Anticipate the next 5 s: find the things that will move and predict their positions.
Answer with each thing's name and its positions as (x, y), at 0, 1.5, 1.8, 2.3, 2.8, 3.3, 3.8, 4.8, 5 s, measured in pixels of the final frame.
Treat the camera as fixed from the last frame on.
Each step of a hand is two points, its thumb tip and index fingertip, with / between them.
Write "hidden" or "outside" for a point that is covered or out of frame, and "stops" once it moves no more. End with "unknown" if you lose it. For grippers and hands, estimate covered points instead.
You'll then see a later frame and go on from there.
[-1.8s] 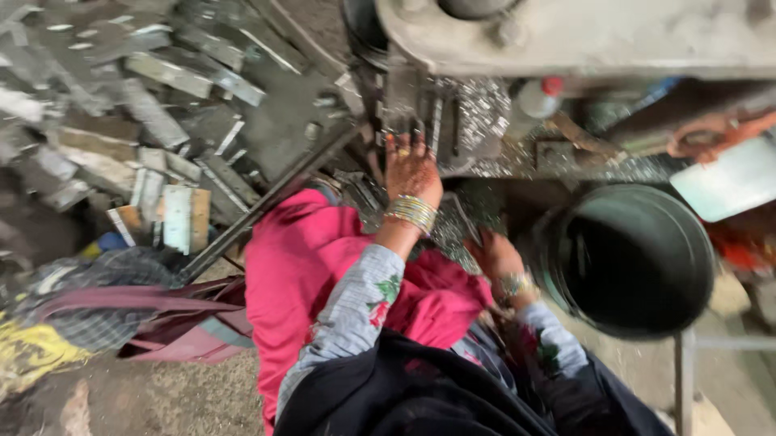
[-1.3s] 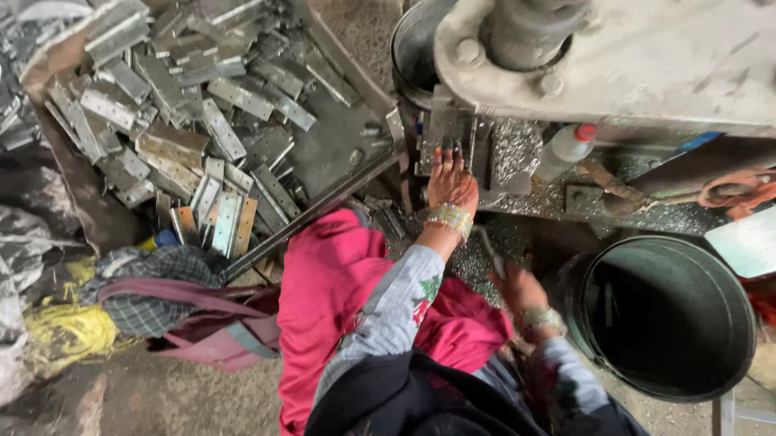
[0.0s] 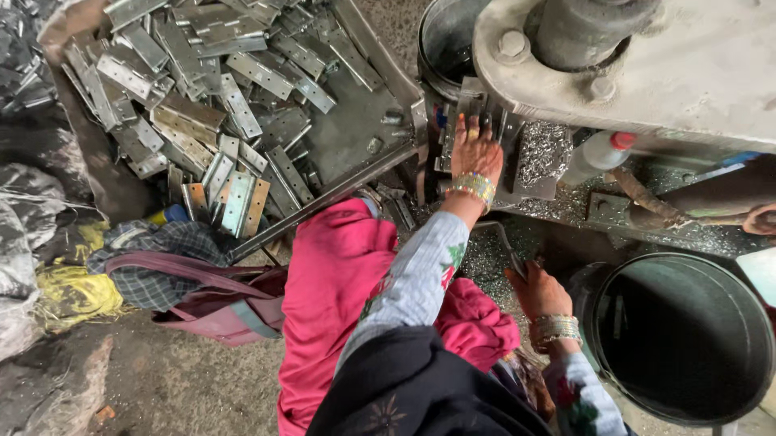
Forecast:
bent metal press lever: (509, 249) (503, 254) (503, 255) (505, 257) (501, 262) (522, 237) (515, 232) (511, 236) (506, 239)
dark steel hinge: (484, 119) (475, 121) (479, 111) (485, 109) (478, 116) (472, 177) (487, 140) (480, 147) (476, 149)
left hand: (496, 151)/(487, 148) (490, 138)/(486, 128) (493, 133)/(490, 126) (497, 138)/(492, 128) (488, 145)/(485, 138) (483, 208)/(485, 190) (505, 177)/(502, 171) (487, 177)/(481, 164) (483, 184)/(475, 174)
right hand: (510, 278)/(526, 279) (500, 275)/(517, 275) (498, 274)/(516, 281) (501, 274)/(519, 273) (496, 280)/(511, 279) (534, 238)/(545, 231) (525, 240)/(542, 232) (509, 260)/(526, 249) (509, 266)/(524, 253)

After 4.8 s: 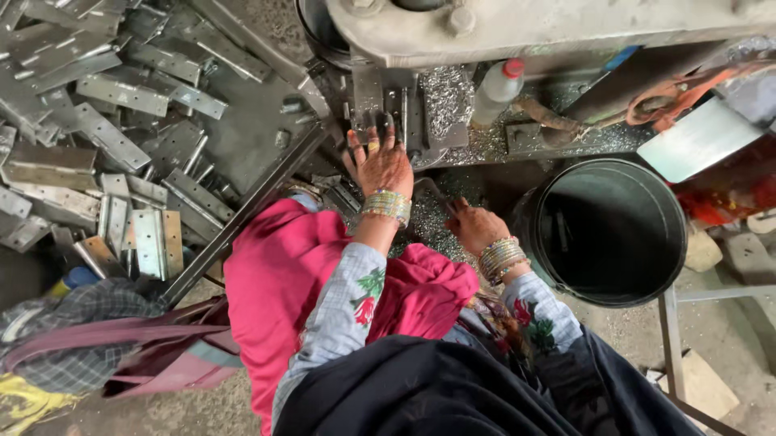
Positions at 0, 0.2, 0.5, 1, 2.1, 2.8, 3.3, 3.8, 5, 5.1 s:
bent metal press lever: (441, 199) (439, 202) (441, 207) (439, 212) (441, 205) (441, 203) (440, 204) (438, 199) (428, 181) (432, 181)
dark steel hinge: (389, 119) (385, 121) (379, 111) (378, 118) (381, 111) (386, 114) (386, 108) (380, 81) (371, 228) (387, 239)
left hand: (404, 147)/(395, 136) (401, 155)/(392, 147) (396, 143)/(391, 128) (402, 143)/(396, 135) (399, 153)/(394, 146) (409, 142)/(395, 120) (401, 133)/(392, 127) (393, 109)/(387, 109) (371, 234)/(364, 222) (384, 249)/(381, 232)
right hand: (446, 223)/(458, 208) (448, 228)/(459, 211) (437, 225)/(447, 224) (441, 230)/(458, 226) (442, 230)/(458, 225) (445, 225)/(462, 215) (446, 229)/(462, 226) (445, 226)/(461, 222) (450, 185)/(464, 177) (450, 172)/(461, 165)

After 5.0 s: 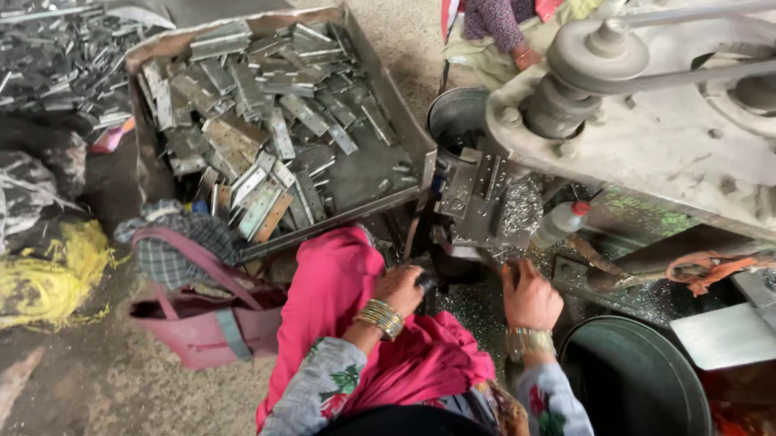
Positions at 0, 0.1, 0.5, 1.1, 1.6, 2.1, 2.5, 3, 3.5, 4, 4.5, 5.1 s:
dark steel hinge: (426, 280) (434, 293) (467, 330) (462, 320) (467, 327) (481, 346) (323, 211) hidden hidden hidden hidden hidden
grey steel hinge: (309, 194) (309, 194) (309, 194) (309, 194) (309, 194) (309, 194) (309, 194) (303, 183) (330, 188) (339, 183) (335, 188) (473, 208)
left hand: (424, 283)/(421, 273) (430, 299)/(432, 286) (458, 337)/(455, 333) (453, 326)/(452, 318) (462, 332)/(461, 329) (478, 352)/(480, 345) (341, 224)/(326, 207) (321, 196)/(310, 183) (331, 204)/(330, 197) (324, 195)/(316, 179) (335, 203)/(340, 191) (472, 230)/(469, 220)
right hand: (506, 267)/(517, 266) (510, 255)/(519, 255) (513, 251)/(518, 252) (506, 253)/(515, 253) (508, 255)/(516, 256) (506, 260)/(516, 263) (506, 257)/(512, 259) (506, 253)/(508, 254) (507, 256)/(511, 259) (514, 259)/(517, 260) stops

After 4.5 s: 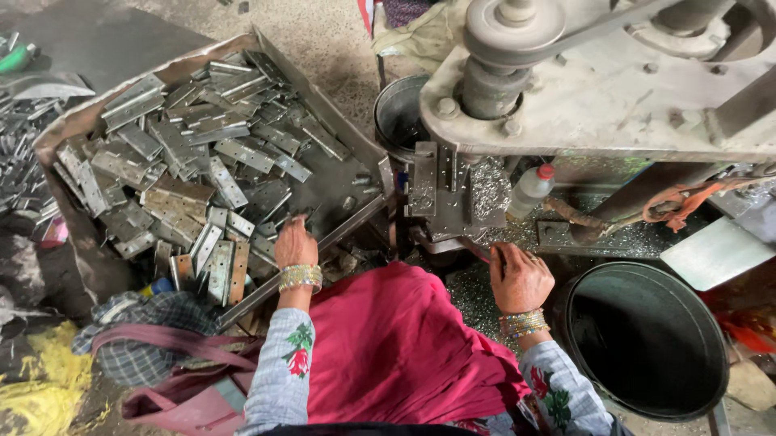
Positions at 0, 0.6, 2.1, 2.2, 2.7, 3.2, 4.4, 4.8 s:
bent metal press lever: (477, 249) (479, 246) (478, 253) (480, 257) (478, 272) (479, 276) (474, 287) (473, 286)
grey steel hinge: (298, 219) (443, 200) (445, 192) (447, 191) (444, 183) (445, 188) (438, 183) (437, 171)
left hand: (304, 234)/(305, 220) (449, 222)/(444, 211) (451, 224)/(446, 217) (451, 226)/(447, 216) (453, 219)/(446, 207) (452, 224)/(444, 215) (444, 205)/(440, 210) (447, 195)/(442, 193)
right hand: (495, 248)/(498, 248) (497, 250)/(502, 249) (484, 272)/(499, 265) (489, 281)/(502, 272) (493, 306)/(507, 293) (484, 301)/(497, 298) (474, 305)/(488, 308) (474, 307)/(488, 313)

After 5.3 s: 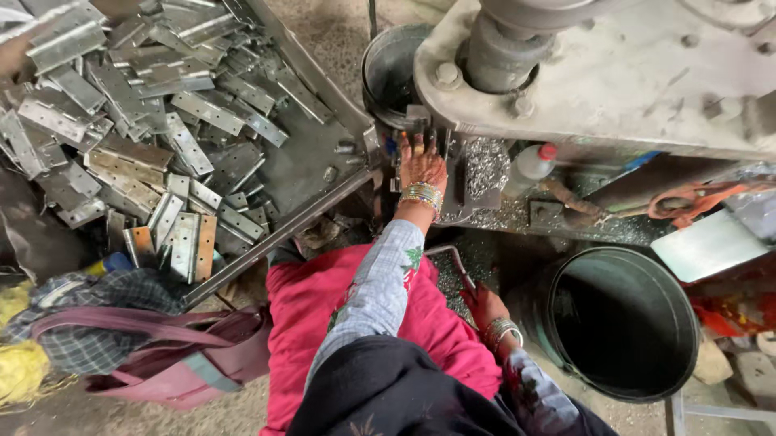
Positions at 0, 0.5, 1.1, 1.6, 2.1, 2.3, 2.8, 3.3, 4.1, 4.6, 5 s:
bent metal press lever: (463, 270) (472, 252) (469, 252) (463, 248) (462, 262) (461, 269) (462, 270) (466, 269) (466, 258) (461, 261) (463, 271)
grey steel hinge: (430, 136) (433, 193) (441, 165) (433, 170) (429, 173) (434, 167) (432, 157) (432, 147) stops
left hand: (440, 163)/(436, 157) (441, 228)/(439, 214) (449, 202)/(447, 191) (438, 196)/(433, 187) (434, 208)/(429, 199) (444, 193)/(433, 183) (444, 181)/(440, 175) (440, 165)/(432, 163) (438, 169)/(431, 159) (435, 167)/(429, 161) (442, 168)/(436, 163)
right hand: (461, 292)/(473, 291) (487, 248)/(498, 244) (484, 251)/(492, 251) (465, 270)/(482, 259) (467, 283)/(484, 286) (463, 287)/(478, 288) (466, 287)/(478, 291) (462, 292)/(478, 294) (470, 285)/(487, 284) (467, 288)/(482, 284) (466, 291)/(481, 282)

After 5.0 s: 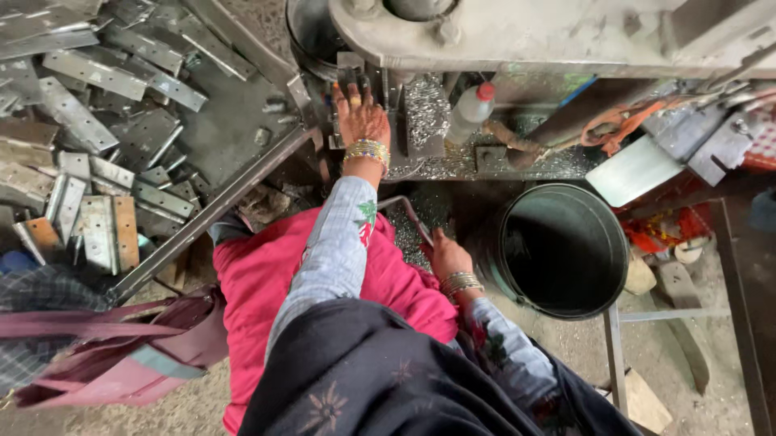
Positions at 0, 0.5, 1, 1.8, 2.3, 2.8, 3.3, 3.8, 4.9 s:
bent metal press lever: (416, 220) (417, 225) (402, 188) (395, 178) (404, 180) (401, 189) (411, 193) stops
grey steel hinge: (369, 87) (371, 93) (247, 149) hidden hidden hidden hidden hidden hidden
grey steel hinge: (162, 200) (162, 200) (162, 200) (162, 200) (162, 200) (145, 191) (195, 187) (229, 174) (290, 130)
left hand: (382, 112)/(375, 107) (379, 120)/(371, 113) (273, 178)/(259, 155) (126, 232)/(108, 224) (146, 243)/(84, 242) (153, 211)/(140, 209) (177, 199)/(177, 201) (215, 177)/(190, 167) (290, 163)/(290, 163)
right hand: (421, 240)/(435, 229) (420, 246)/(429, 239) (425, 193)/(433, 186) (425, 170)/(431, 168) (432, 172)/(439, 170) (426, 179)/(436, 177) (436, 188)/(441, 186) stops

